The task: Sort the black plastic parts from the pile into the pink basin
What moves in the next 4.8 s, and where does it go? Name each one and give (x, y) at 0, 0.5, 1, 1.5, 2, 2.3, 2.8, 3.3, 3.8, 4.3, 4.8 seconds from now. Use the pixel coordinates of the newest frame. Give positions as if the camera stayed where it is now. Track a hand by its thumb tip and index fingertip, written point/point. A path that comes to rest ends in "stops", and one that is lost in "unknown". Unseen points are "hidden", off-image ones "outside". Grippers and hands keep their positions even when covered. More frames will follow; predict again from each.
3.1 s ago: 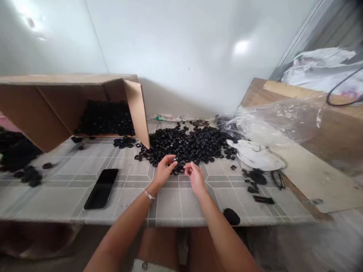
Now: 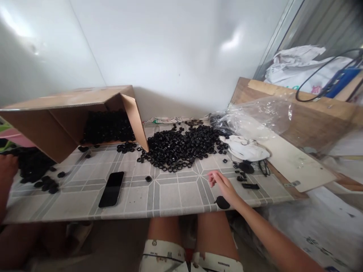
black plastic part: hidden hidden hidden (174, 168) (176, 167) (181, 168) (179, 167) (183, 175) (180, 166) (175, 166) (181, 169)
right hand: (215, 175)/(209, 178) (238, 185)/(232, 191) (220, 165)/(218, 164) (212, 158)/(211, 154) (197, 158)/(197, 155) (183, 167)/(184, 164) (182, 169)/(181, 166) (184, 175)/(185, 175) (188, 166)/(183, 166) (188, 166)/(183, 169) (182, 171)/(181, 169)

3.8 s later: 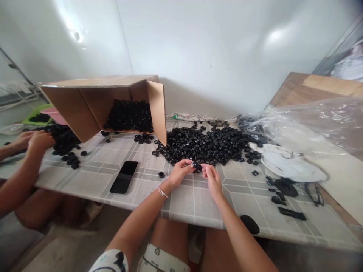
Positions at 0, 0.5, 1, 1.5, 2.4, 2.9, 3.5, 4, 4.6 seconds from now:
black plastic part: (196, 165) (191, 164) (197, 169) (202, 171) (154, 170) stops
black plastic part: (255, 173) (255, 173) (255, 173) (255, 173) (255, 173) (255, 173) (252, 169) (198, 167) (198, 168)
left hand: (194, 166)/(192, 163) (194, 167)/(192, 163) (198, 169)/(197, 170) (204, 174)/(200, 172) (162, 169)/(165, 161) (183, 166)/(184, 167) (197, 174)/(198, 165) (196, 171)/(197, 163) (198, 173)/(199, 168)
right hand: (207, 168)/(200, 167) (206, 167)/(199, 169) (199, 171)/(197, 170) (205, 170)/(200, 174) (205, 169)/(198, 174) (226, 163)/(223, 164) (243, 167)/(243, 165) (200, 170)/(200, 166) (200, 172)/(200, 169)

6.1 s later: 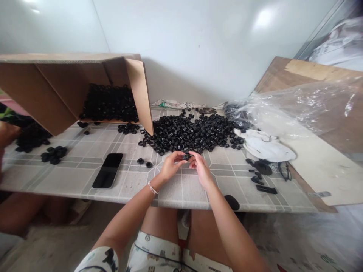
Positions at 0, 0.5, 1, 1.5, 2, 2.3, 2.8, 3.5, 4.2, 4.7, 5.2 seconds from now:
black plastic part: (187, 157) (181, 154) (184, 156) (185, 155) (187, 162) (187, 161) (187, 161) (188, 161) (188, 160) (178, 156) (151, 160)
left hand: (187, 162)/(185, 156) (184, 159)/(181, 154) (185, 158)/(181, 154) (184, 158)/(180, 153) (191, 168)/(189, 159) (186, 158)/(187, 165) (186, 158)/(186, 166) (187, 161)/(186, 168) (189, 163)/(184, 170) (180, 158)/(181, 153) (153, 163)/(154, 156)
right hand: (197, 155)/(189, 157) (197, 156)/(190, 159) (193, 157)/(186, 157) (193, 158)/(187, 155) (190, 159)/(189, 165) (189, 161)/(188, 162) (190, 161)/(187, 161) (190, 162)/(187, 160) (190, 162)/(186, 163) (190, 162)/(187, 164) (190, 162)/(185, 168)

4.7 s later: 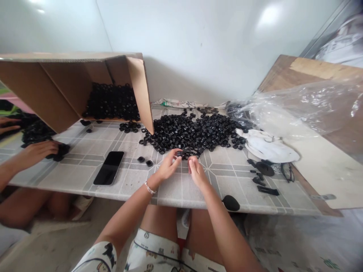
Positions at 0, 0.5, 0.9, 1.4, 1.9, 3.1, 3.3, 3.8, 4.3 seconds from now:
black plastic part: (178, 156) (151, 159) (149, 160) (146, 161) stops
left hand: (180, 158)/(181, 152) (153, 161)/(154, 155) (158, 167)/(159, 162) (182, 161)/(184, 159) (181, 158)/(181, 153) (183, 157)/(180, 153) (185, 159)/(182, 154) (186, 160)/(185, 157) (184, 154)/(178, 152)
right hand: (190, 161)/(187, 163) (190, 161)/(185, 167) (189, 161)/(185, 167) (190, 160)/(187, 162) (221, 146)/(223, 142) (184, 156)/(183, 151) (186, 155)/(185, 152) (187, 154)/(189, 158) (197, 148)/(190, 156)

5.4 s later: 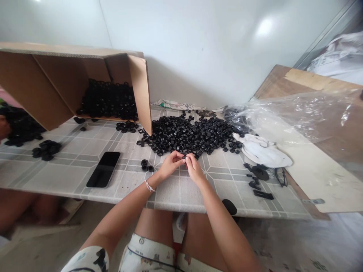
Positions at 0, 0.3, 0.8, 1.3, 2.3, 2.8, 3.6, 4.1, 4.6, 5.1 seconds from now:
black plastic part: (185, 157) (186, 160) (185, 158) (148, 164) stops
left hand: (186, 161)/(183, 159) (187, 163)/(185, 160) (183, 160)/(187, 157) (148, 164)/(155, 162) (187, 160)/(189, 155) (191, 164)/(192, 158) (187, 159)/(185, 153) (188, 159)/(187, 153) (188, 160)/(185, 156) (188, 159)/(182, 154)
right hand: (186, 158)/(185, 161) (188, 156)/(187, 164) (193, 154)/(188, 159) (190, 156)/(189, 158) (210, 151)/(208, 150) (211, 149)/(215, 148) (188, 157)/(186, 153) (189, 157)/(187, 153) (189, 157)/(187, 155) (194, 154)/(188, 154)

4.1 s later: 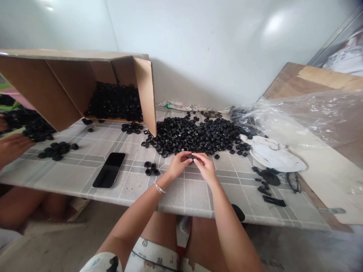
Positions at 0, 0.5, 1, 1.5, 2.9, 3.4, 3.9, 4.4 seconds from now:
left hand: (193, 161)/(192, 155) (193, 162)/(190, 157) (193, 161)/(187, 155) (193, 161)/(187, 155) (190, 155)/(191, 160) (189, 152)/(189, 159) (196, 160)/(191, 153) (195, 157)/(192, 162)
right hand: (194, 159)/(192, 155) (194, 159)/(192, 156) (200, 155)/(193, 155) (202, 154)/(194, 154) (194, 159)/(192, 157) stops

